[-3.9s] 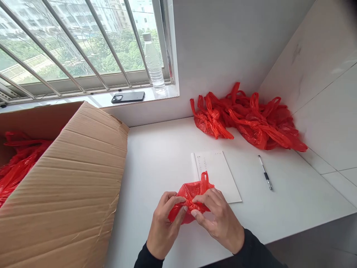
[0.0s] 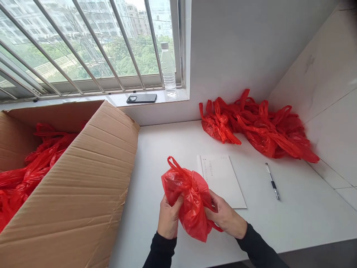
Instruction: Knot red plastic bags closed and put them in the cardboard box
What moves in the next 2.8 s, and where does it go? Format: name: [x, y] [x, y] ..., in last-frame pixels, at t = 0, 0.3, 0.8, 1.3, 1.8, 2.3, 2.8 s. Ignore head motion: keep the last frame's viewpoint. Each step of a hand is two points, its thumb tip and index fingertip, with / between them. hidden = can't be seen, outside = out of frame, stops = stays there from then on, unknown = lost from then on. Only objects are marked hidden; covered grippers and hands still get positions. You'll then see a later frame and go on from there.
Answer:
left hand: [185, 193]/[184, 188] [192, 203]/[190, 190] [195, 206]/[192, 192] [191, 201]/[188, 188] [172, 190]/[172, 184] [165, 187]/[173, 183] [175, 191]/[180, 185]
right hand: [201, 207]/[194, 194] [206, 194]/[197, 191] [205, 201]/[196, 194] [204, 204]/[198, 186] [204, 205]/[197, 194] [206, 200]/[199, 189] [207, 200]/[201, 191]

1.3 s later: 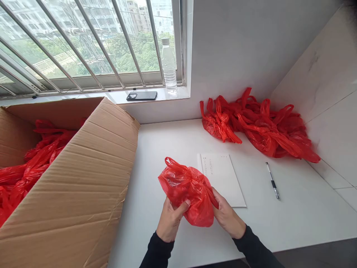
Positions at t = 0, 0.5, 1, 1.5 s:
left hand: [191, 199]/[188, 186] [172, 188]/[172, 182] [165, 185]/[173, 182] [176, 189]/[180, 184]
right hand: [205, 202]/[198, 184] [204, 203]/[197, 192] [206, 198]/[199, 187] [207, 199]/[201, 190]

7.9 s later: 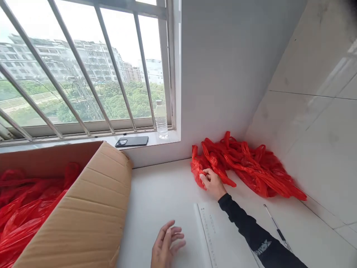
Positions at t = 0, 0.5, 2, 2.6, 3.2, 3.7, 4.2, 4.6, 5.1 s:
red plastic bag: [200, 170] [185, 256] outside outside outside outside outside outside outside
left hand: [172, 228]/[175, 223] [181, 246]/[185, 251] outside outside/[205, 259] [198, 265]/[199, 250] [195, 264]/[203, 253] outside/[204, 252] outside/[202, 257] outside/[203, 250]
right hand: [201, 174]/[201, 176] [207, 237]/[204, 230] [210, 253]/[203, 243] [213, 251]/[206, 235] outside/[203, 249] [215, 254]/[206, 249] [218, 257]/[215, 254] [221, 252]/[216, 258] [220, 259]/[212, 253]

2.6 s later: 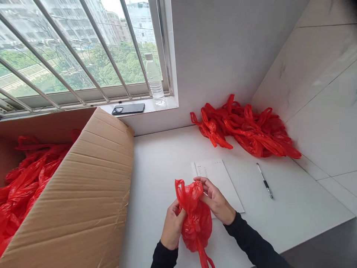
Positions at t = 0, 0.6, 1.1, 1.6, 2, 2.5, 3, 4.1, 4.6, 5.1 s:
red plastic bag: [195, 218] [194, 213] [196, 212] [197, 209] [196, 209] [195, 205] [193, 205] [189, 199] [192, 201] [195, 207]
left hand: [189, 206]/[192, 197] [185, 200]/[188, 192] [183, 200]/[191, 194] [192, 209]/[191, 193] [190, 206]/[190, 196] [192, 210]/[191, 192] [188, 205]/[187, 198] [191, 207]/[185, 194] [194, 207]/[189, 192] [196, 216]/[191, 195]
right hand: [197, 192]/[194, 182] [195, 201]/[190, 191] [199, 194]/[193, 191] [202, 195]/[200, 194] [205, 193]/[201, 196] [204, 196]/[198, 193] [202, 202]/[196, 195] [199, 206]/[196, 199] [203, 199]/[195, 198] [207, 193]/[199, 192]

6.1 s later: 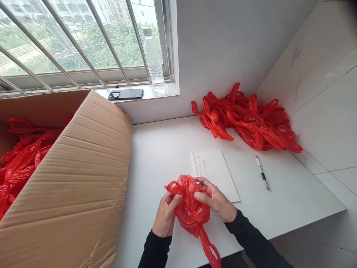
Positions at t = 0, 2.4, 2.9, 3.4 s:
red plastic bag: [191, 204] hidden outside hidden

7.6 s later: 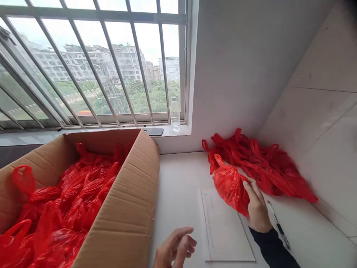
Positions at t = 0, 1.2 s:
red plastic bag: [231, 186] [206, 223]
left hand: [187, 226]/[194, 221] [202, 205]/[203, 200]
right hand: [245, 187]/[241, 182] [210, 204]/[207, 203]

